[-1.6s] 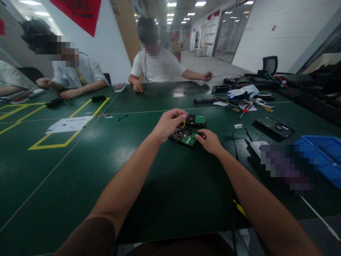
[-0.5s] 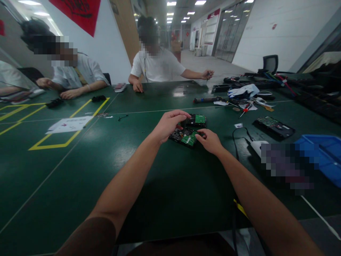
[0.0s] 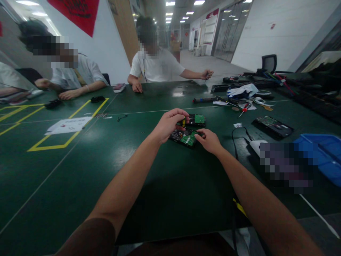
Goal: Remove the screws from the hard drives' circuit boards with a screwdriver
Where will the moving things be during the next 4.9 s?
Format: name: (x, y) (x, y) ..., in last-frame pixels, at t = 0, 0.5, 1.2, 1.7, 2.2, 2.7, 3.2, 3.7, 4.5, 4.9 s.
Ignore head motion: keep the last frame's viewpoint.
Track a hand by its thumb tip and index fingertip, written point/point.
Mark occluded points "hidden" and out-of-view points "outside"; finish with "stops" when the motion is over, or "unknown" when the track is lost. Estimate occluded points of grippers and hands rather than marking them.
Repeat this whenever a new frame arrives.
right hand: (196, 135)/(197, 131) (196, 135)/(197, 131) (196, 135)/(197, 131) (196, 135)/(197, 131) (196, 135)/(197, 132) (196, 135)/(197, 131) (196, 135)/(197, 131) (196, 134)/(197, 131) (202, 129)/(204, 132) (201, 132)/(197, 131)

